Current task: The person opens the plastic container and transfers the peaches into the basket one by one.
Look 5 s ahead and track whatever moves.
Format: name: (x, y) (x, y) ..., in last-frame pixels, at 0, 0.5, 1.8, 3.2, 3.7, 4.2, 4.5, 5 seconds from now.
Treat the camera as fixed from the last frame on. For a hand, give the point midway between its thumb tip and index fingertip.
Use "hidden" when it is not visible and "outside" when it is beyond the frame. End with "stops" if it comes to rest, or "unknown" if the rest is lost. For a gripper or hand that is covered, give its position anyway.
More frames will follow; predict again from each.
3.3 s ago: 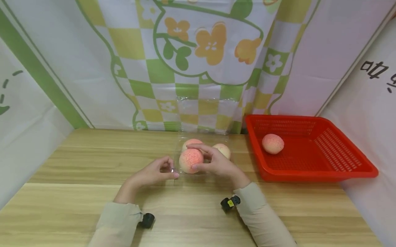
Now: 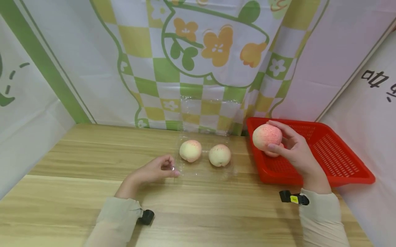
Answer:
pink peach: (267, 138) (274, 146) (271, 161) (277, 165) stops
right hand: (261, 134) (267, 141) (260, 156) (260, 146) (259, 133) (240, 128) (224, 130) (205, 134)

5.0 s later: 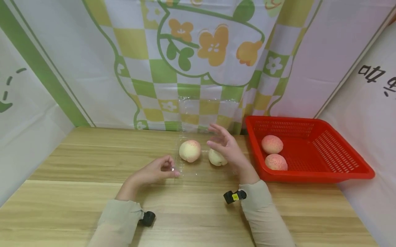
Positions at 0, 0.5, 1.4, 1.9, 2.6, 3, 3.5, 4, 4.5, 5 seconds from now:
pale yellow peach with pink blush: (190, 151) (190, 151) (188, 160) (188, 161) (188, 162) (188, 162) (187, 160) (187, 160) (190, 156) (199, 148)
right hand: (204, 134) (190, 141) (182, 155) (182, 157) (181, 158) (181, 157) (181, 156) (181, 155) (184, 152) (193, 143)

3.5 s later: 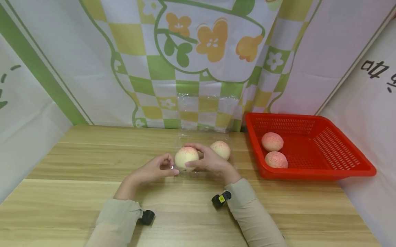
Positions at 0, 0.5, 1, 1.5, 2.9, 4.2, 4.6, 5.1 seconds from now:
pale yellow peach with pink blush: (186, 158) (186, 158) (189, 154) (198, 146) (221, 131) (247, 124) (258, 122) (275, 114)
right hand: (180, 154) (180, 153) (183, 150) (192, 142) (216, 127) (243, 119) (254, 117) (269, 109)

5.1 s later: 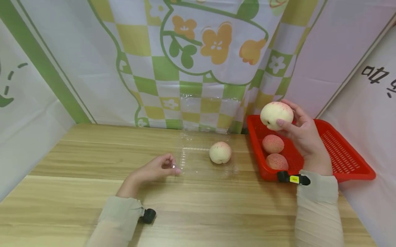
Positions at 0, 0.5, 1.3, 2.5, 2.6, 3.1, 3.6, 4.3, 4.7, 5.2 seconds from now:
pale yellow peach with pink blush: (277, 116) (286, 110) (297, 117) (292, 138) (292, 139) (282, 144) stops
right hand: (271, 111) (280, 106) (288, 114) (281, 135) (281, 136) (273, 140) (274, 130) (272, 115) (270, 105) (261, 107)

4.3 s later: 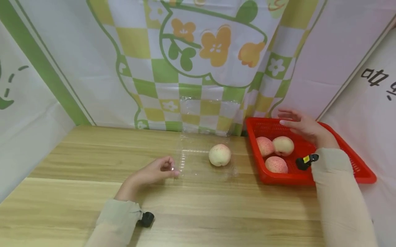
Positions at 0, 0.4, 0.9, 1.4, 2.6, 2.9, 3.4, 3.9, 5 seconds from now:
pale yellow peach with pink blush: (219, 155) (219, 155) (219, 155) (219, 155) (216, 155) (213, 156) (208, 158) (206, 159) (205, 155)
right hand: (272, 117) (270, 107) (260, 109) (236, 121) (208, 142) (204, 148) (201, 155) (199, 156) (199, 152)

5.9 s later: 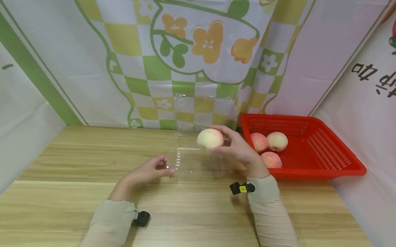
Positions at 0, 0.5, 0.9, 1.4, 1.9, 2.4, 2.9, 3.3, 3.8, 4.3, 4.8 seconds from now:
pale yellow peach with pink blush: (210, 141) (222, 135) (233, 131) (250, 128) (262, 126) (277, 121) (285, 118) (291, 116) (295, 121) (299, 128) (297, 134)
right hand: (204, 139) (216, 132) (227, 128) (245, 125) (258, 123) (271, 118) (279, 115) (284, 114) (288, 118) (288, 124) (286, 131)

